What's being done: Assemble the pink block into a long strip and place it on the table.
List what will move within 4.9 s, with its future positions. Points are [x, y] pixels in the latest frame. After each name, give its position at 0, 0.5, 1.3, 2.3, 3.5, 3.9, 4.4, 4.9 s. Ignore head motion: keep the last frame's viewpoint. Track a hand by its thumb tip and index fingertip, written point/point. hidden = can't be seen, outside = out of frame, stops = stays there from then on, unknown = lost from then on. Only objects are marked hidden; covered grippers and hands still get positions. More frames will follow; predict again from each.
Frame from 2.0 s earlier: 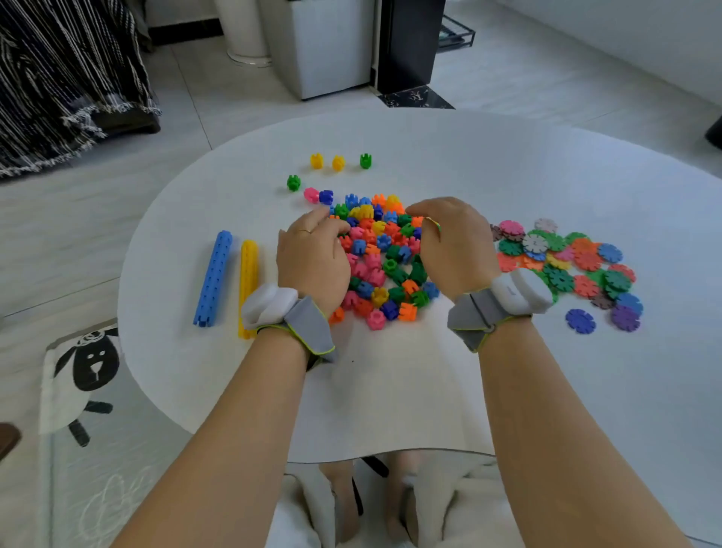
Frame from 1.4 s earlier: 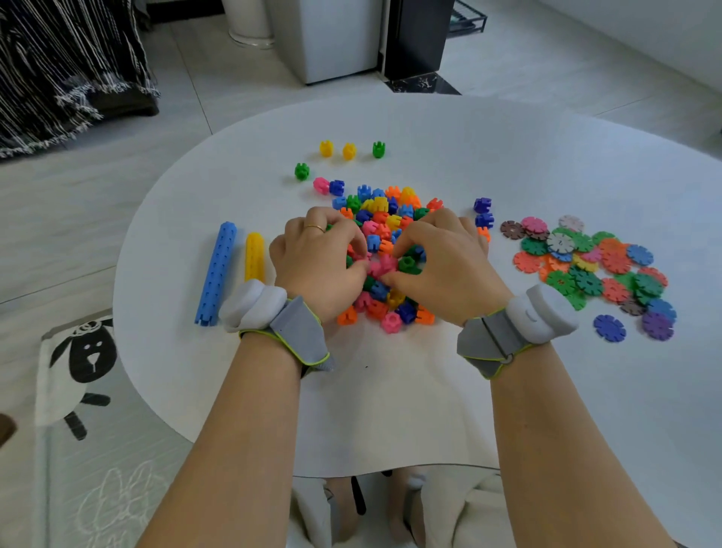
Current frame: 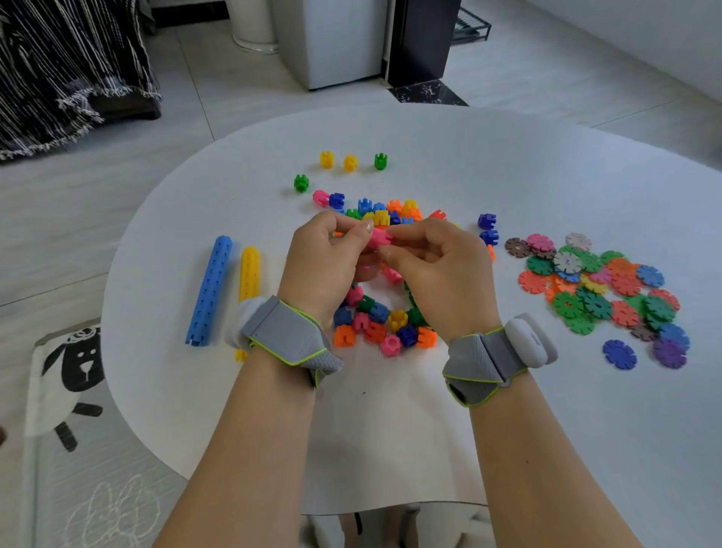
pink block strip: [376, 236] [356, 247] [363, 253] [367, 246] [328, 240] [331, 245] [343, 247] [345, 248]
left hand: [367, 223]/[372, 231] [346, 233]/[346, 233] [350, 247]/[364, 242] [350, 235]/[366, 239] [309, 228]/[316, 227] [311, 231]/[321, 231] [318, 232]/[330, 235] [323, 231]/[330, 238]
right hand: [386, 247]/[383, 230] [389, 258]/[396, 238] [396, 234]/[390, 223] [377, 252]/[376, 238] [361, 259]/[357, 230] [362, 263]/[364, 243] [358, 254]/[356, 236] [358, 257]/[354, 231]

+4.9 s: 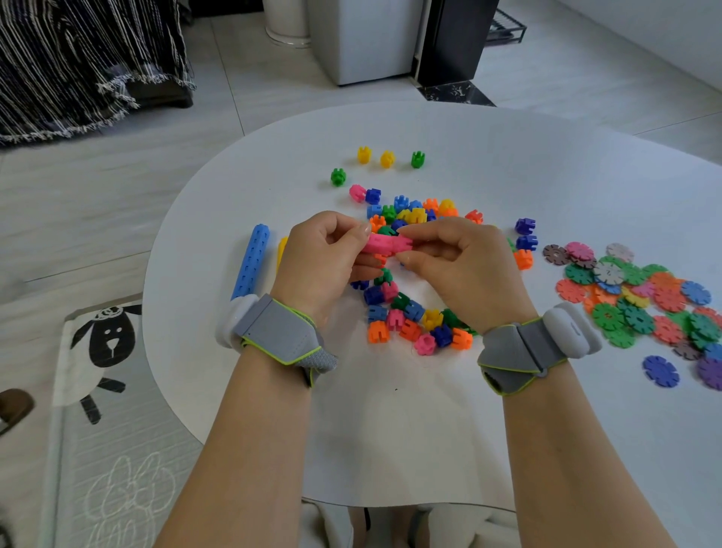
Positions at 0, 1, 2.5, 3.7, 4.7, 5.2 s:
pink block strip: [385, 244] [384, 245] [377, 260] [374, 252] [369, 266] [370, 261]
small pink block: hidden hidden [395, 320] [395, 320] [393, 315] [414, 260]
left hand: [364, 226]/[371, 233] [368, 229]/[371, 232] [375, 247]/[372, 244] [363, 234]/[367, 235] [360, 246]/[361, 252] [362, 245]/[364, 246]
right hand: [397, 253]/[395, 228] [399, 255]/[398, 235] [396, 264]/[397, 251] [394, 267]/[400, 255] [392, 303]/[379, 292] [403, 267]/[401, 246]

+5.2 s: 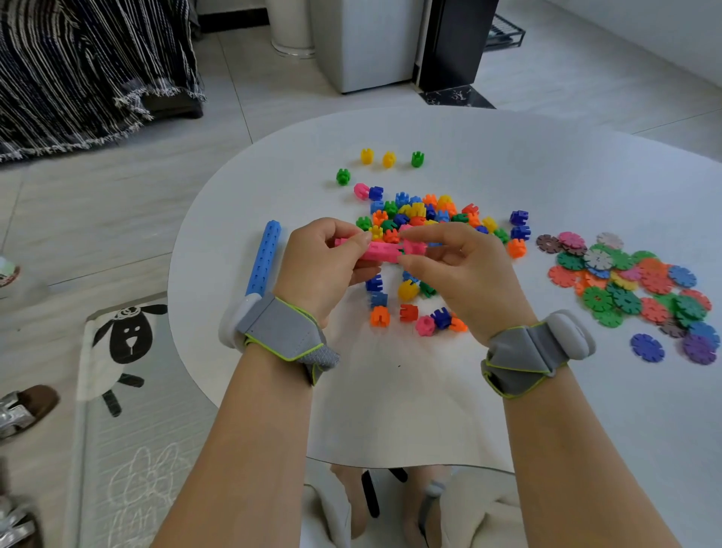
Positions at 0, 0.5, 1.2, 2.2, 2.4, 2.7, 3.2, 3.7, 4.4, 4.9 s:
pink block strip: [373, 250] [375, 249] [381, 271] [385, 271] [389, 271] [386, 267] [387, 267] [364, 240] [341, 225] [337, 224]
small pink block: [425, 325] [425, 325] [425, 325] [428, 280] [429, 281] [428, 274] [430, 279] hidden hidden hidden
left hand: [365, 235]/[368, 236] [361, 233]/[361, 234] [370, 254]/[369, 259] [373, 252]/[372, 257] [374, 252]/[373, 256] [372, 250]/[372, 253] [373, 248]/[374, 251] [376, 236]/[340, 213] [360, 227]/[311, 198] [356, 226]/[310, 196]
right hand: [403, 254]/[401, 234] [405, 264]/[407, 245] [410, 303]/[416, 293] [413, 294]/[413, 262] [414, 291]/[424, 277] [421, 286]/[416, 263] [419, 292]/[430, 271] [393, 270]/[417, 255] [406, 225]/[412, 217] [408, 222]/[412, 218]

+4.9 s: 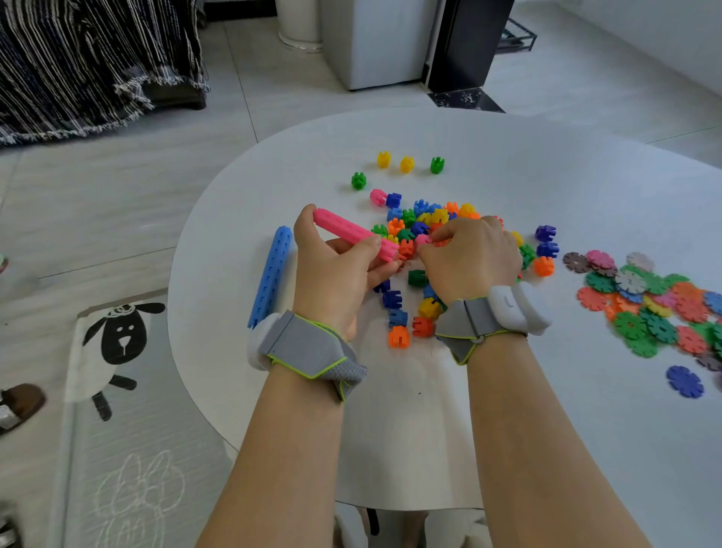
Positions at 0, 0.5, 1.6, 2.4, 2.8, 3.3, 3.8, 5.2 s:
pink block strip: [354, 234] [351, 236] [360, 236] [362, 231] [350, 225] [330, 206] [318, 211] [386, 229]
small pink block: [378, 198] [378, 198] [378, 198] [378, 198] [378, 198] [378, 198] [374, 189] [434, 255]
small pink block: [423, 241] [399, 255] [403, 252] [403, 250] [391, 243] hidden hidden hidden
left hand: [376, 237]/[326, 202] [367, 234]/[313, 202] [375, 228]/[332, 205] [385, 228]/[327, 198] [382, 232]/[301, 190] [352, 210]/[281, 174] [341, 211]/[271, 180] [407, 229]/[331, 189]
right hand: [429, 233]/[432, 229] [399, 255]/[395, 245] [401, 256]/[401, 244] [403, 248]/[402, 237] [396, 244]/[389, 231] [384, 186]/[381, 181] [370, 186]/[371, 183] [433, 257]/[429, 248]

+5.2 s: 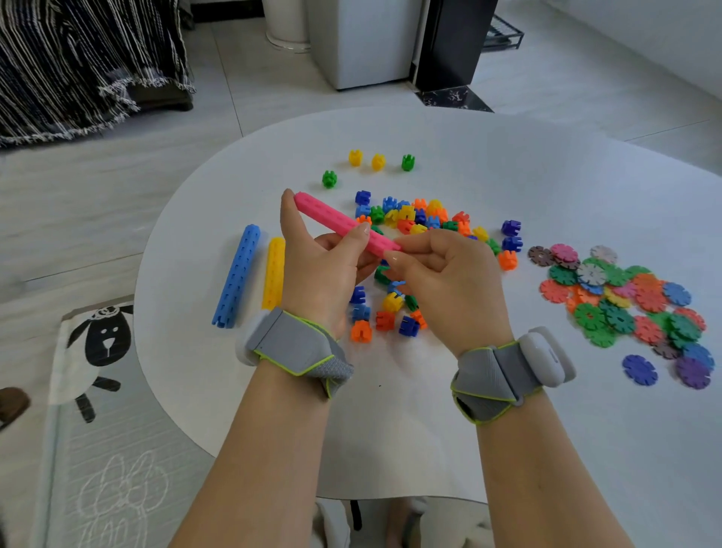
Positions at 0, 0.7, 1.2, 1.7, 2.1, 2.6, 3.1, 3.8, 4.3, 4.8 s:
pink block strip: [346, 226] [343, 222] [363, 227] [359, 223] [347, 221] [339, 222] [336, 220] [327, 217] stops
small pink block: hidden hidden [460, 249] [424, 248] [402, 248] [392, 251] [386, 252] [381, 245] stops
left hand: [367, 225]/[294, 187] [370, 230]/[303, 197] [392, 237]/[352, 205] [391, 232]/[346, 199] [370, 223]/[321, 194] [361, 225]/[315, 197] [359, 224]/[314, 193] [355, 221]/[318, 195] [348, 219]/[312, 197] [354, 222]/[317, 197]
right hand: [392, 253]/[388, 244] [460, 251]/[455, 235] [459, 256]/[452, 238] [408, 258]/[410, 227] [396, 261]/[401, 242] [388, 261]/[387, 244] [382, 261]/[383, 245] [379, 255]/[383, 238] [375, 253]/[380, 236] [373, 255]/[377, 238]

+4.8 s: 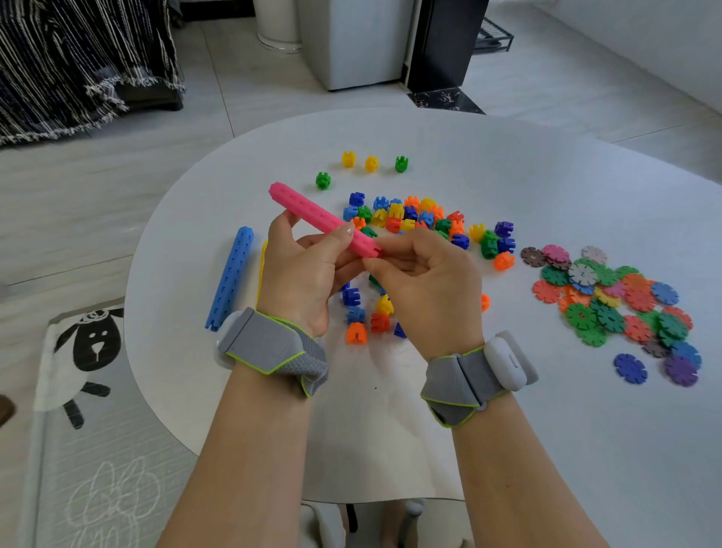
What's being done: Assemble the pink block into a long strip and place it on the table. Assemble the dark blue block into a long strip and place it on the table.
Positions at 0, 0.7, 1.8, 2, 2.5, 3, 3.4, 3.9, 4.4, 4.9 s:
pink block strip: [324, 220] [298, 273] [263, 272] [252, 265] [257, 250] [256, 256] stops
light blue block strip: [229, 278] [229, 278] [200, 238] [215, 243] [217, 229] [212, 257] stops
yellow block strip: [263, 268] [263, 268] [237, 249] [231, 248] [236, 237] [234, 258] stops
small dark blue block: hidden hidden hidden [338, 281] [338, 281] [337, 281] [342, 285] [348, 251] [357, 252] [366, 253]
small dark blue block: hidden hidden hidden [350, 297] [355, 292] [361, 287] [365, 283] [381, 260] [383, 257] [377, 254]
left hand: [349, 224]/[312, 199] [315, 282]/[301, 283] [244, 265]/[230, 252] [230, 264]/[217, 246] [229, 250]/[219, 233] [333, 282]/[347, 259] [339, 281]/[344, 267] [365, 263]/[361, 230] [367, 244]/[374, 241] [363, 235]/[363, 240]
right hand: [368, 257]/[372, 240] [329, 266]/[315, 257] [258, 299]/[259, 279] [249, 306]/[247, 280] [266, 284]/[264, 238] [355, 288]/[351, 262] [360, 276]/[351, 257] [376, 266]/[375, 243] [383, 261]/[379, 238] [378, 260]/[376, 242]

